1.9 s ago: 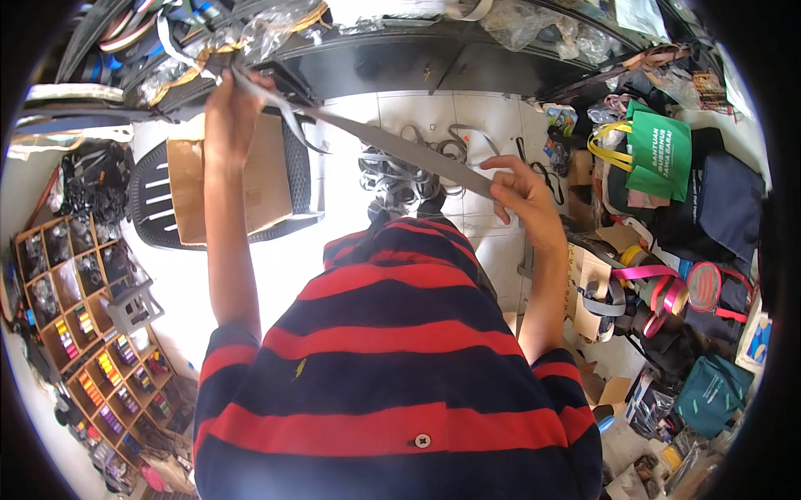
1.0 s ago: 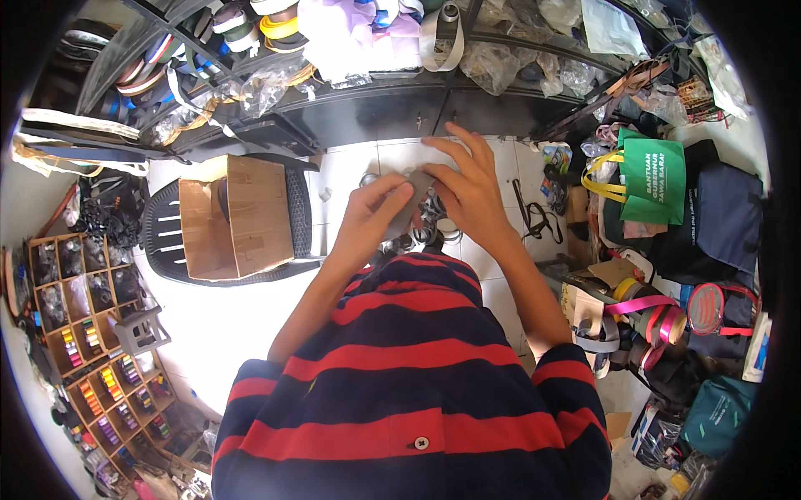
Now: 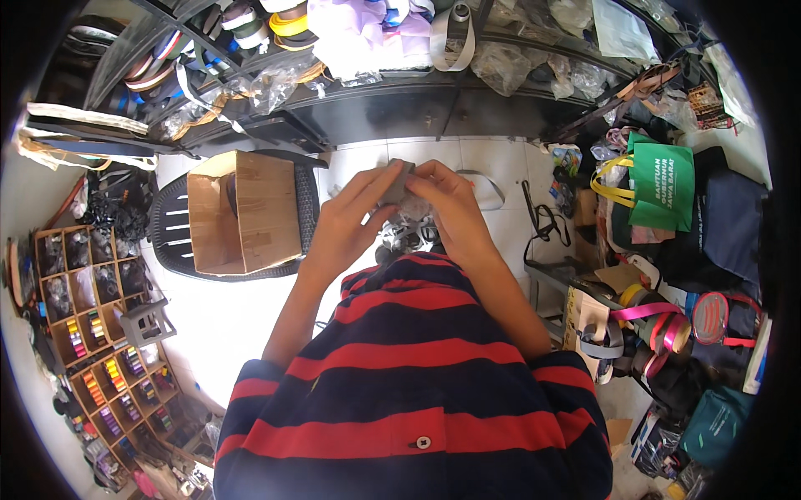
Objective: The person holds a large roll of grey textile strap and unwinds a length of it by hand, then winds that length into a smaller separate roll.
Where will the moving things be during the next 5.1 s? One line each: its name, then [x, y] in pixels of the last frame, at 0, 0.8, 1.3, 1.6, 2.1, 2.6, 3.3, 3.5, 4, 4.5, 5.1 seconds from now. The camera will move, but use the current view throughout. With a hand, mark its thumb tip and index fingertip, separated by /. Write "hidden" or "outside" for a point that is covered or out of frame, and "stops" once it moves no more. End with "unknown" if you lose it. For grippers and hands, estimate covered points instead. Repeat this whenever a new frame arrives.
grey textile strap: [398, 185] [370, 204] [385, 200] [396, 198] [404, 211] [389, 187] [404, 195] [406, 179] [403, 184] [398, 176] [409, 179]
left hand: [390, 210]/[399, 162] [381, 206]/[372, 169] [365, 195]/[382, 179] [379, 198]/[372, 164] [401, 228]/[407, 188] [380, 191]/[379, 169] [394, 209]/[387, 188] [392, 194]/[382, 179] [394, 197]/[385, 183] [387, 187]/[371, 180] [393, 184]/[385, 172]
right hand: [412, 181]/[407, 179] [387, 227]/[392, 188] [395, 231]/[400, 207] [408, 222]/[408, 208] [405, 200]/[403, 194] [401, 203]/[405, 178] [403, 206]/[398, 155] [397, 199]/[399, 146] [398, 197]/[395, 158] [402, 193]/[404, 159] [405, 185]/[417, 155]

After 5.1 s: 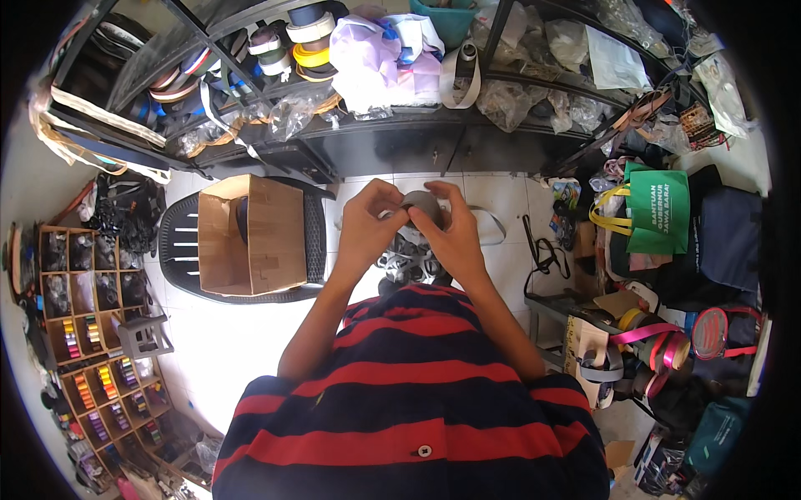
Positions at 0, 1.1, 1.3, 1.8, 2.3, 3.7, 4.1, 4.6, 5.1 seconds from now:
grey textile strap: [421, 207] [415, 199] [421, 211] [394, 201] [351, 223] [332, 223] [332, 200] [341, 211] [368, 194]
left hand: [406, 212]/[399, 201] [413, 214]/[392, 204] [401, 219]/[390, 204] [390, 214]/[377, 199] [338, 233]/[344, 208] [328, 225]/[327, 191] [326, 214]/[332, 195] [328, 228]/[329, 200] [374, 211]/[366, 177]
right hand: [417, 213]/[428, 186] [424, 210]/[428, 194] [418, 219]/[420, 196] [401, 211]/[402, 197] [351, 242]/[358, 212] [344, 227]/[346, 211] [337, 211]/[341, 198] [341, 220]/[344, 198] [380, 205]/[386, 184]

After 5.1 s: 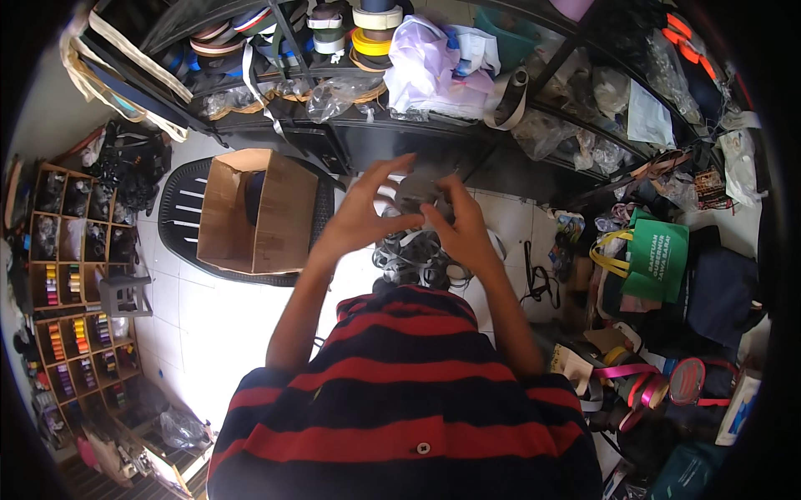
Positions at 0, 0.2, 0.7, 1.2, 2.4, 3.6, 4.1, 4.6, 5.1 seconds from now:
grey textile strap: [417, 195] [433, 195] [424, 165] [448, 149] [407, 187] [418, 208] [412, 177] [421, 195] [418, 197]
left hand: [422, 213]/[419, 177] [429, 212]/[440, 182] [409, 178]/[428, 141] [465, 169]/[437, 130] [412, 197]/[397, 163] [410, 227]/[403, 199] [412, 195]/[402, 175] [417, 210]/[409, 176] [420, 209]/[410, 179]
right hand: [426, 208]/[434, 189] [445, 208]/[448, 186] [595, 152]/[585, 148] [473, 172]/[434, 152] [421, 178]/[398, 180] [421, 226]/[420, 206] [424, 197]/[418, 179] [426, 204]/[413, 178] [421, 205]/[419, 185]

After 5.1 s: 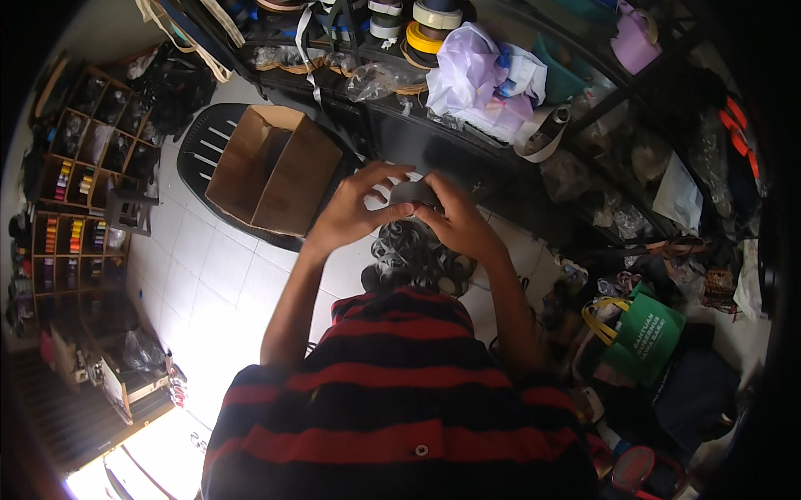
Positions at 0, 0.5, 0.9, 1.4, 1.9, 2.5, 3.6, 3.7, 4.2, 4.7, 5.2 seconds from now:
grey textile strap: [414, 197] [427, 178] [422, 202] [423, 208] [404, 224] [377, 199] [312, 209] [308, 205] [309, 199] [321, 166] [304, 155]
left hand: [412, 210]/[412, 179] [410, 189]/[411, 180] [416, 215]/[418, 183] [406, 220]/[409, 199] [387, 233]/[393, 212] [361, 200]/[365, 182] [303, 223]/[306, 189] [298, 219]/[302, 188] [296, 212]/[305, 180] [306, 189]/[312, 161] [291, 162]/[297, 150]
right hand: [415, 206]/[420, 187] [425, 191]/[428, 176] [424, 213]/[427, 189] [415, 222]/[420, 206] [398, 244]/[404, 226] [386, 221]/[389, 203] [315, 218]/[315, 195] [307, 216]/[311, 190] [303, 204]/[311, 186] [317, 179]/[325, 158] [315, 176]/[323, 148]

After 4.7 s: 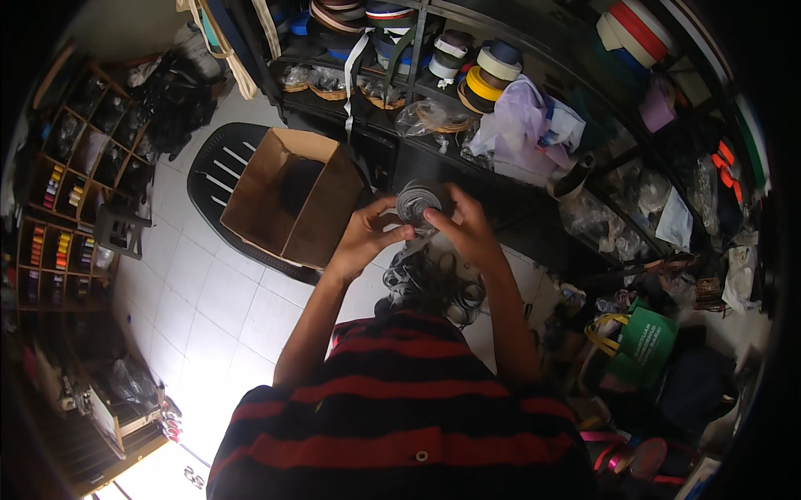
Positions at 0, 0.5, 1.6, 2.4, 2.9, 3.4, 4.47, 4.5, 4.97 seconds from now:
grey textile strap: [423, 205] [405, 192] [413, 209] [449, 233] [476, 205] [526, 220] [550, 239] [550, 235] [525, 205]
left hand: [411, 227]/[407, 198] [396, 199]/[395, 186] [396, 205]/[397, 191] [439, 235]/[440, 226] [472, 213]/[465, 206] [527, 221]/[519, 212] [552, 242]/[546, 223] [553, 237]/[546, 221] [522, 208]/[515, 197]
right hand: [423, 218]/[424, 197] [418, 215]/[420, 186] [422, 211]/[420, 201] [451, 227]/[448, 207] [488, 211]/[488, 198] [538, 224]/[531, 211] [557, 246]/[553, 226] [558, 244]/[554, 225] [529, 214]/[525, 209]

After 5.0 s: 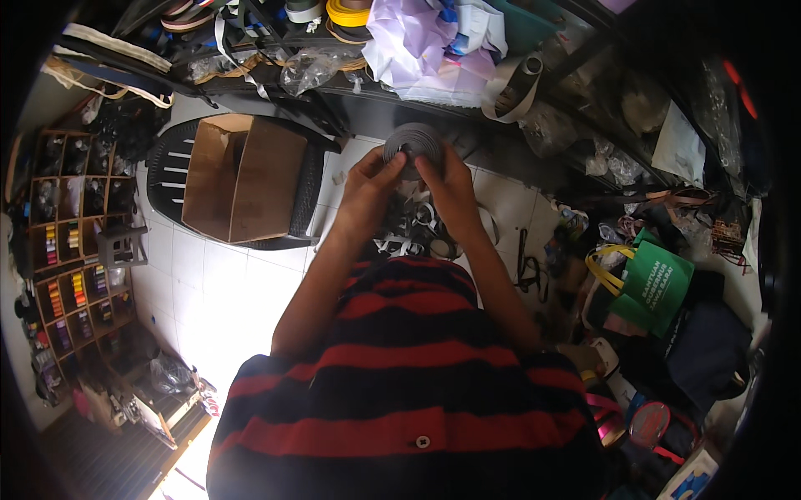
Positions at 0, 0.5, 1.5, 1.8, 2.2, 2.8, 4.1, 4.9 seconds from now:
grey textile strap: [413, 149] [357, 124] [338, 122] [330, 129] [339, 135] [322, 124] [301, 121] [338, 146]
left hand: [401, 157]/[402, 140] [348, 118]/[360, 105] [333, 115]/[349, 97] [335, 108]/[349, 109] [332, 126]/[341, 108] [319, 119]/[333, 106] [297, 112]/[320, 109] [324, 132]/[343, 123]
right hand: [414, 163]/[419, 152] [376, 137]/[379, 132] [352, 131]/[352, 140] [329, 164]/[328, 168] [345, 169]/[357, 158] [376, 172]/[371, 191] [415, 212]/[413, 234] [341, 168]/[363, 141]

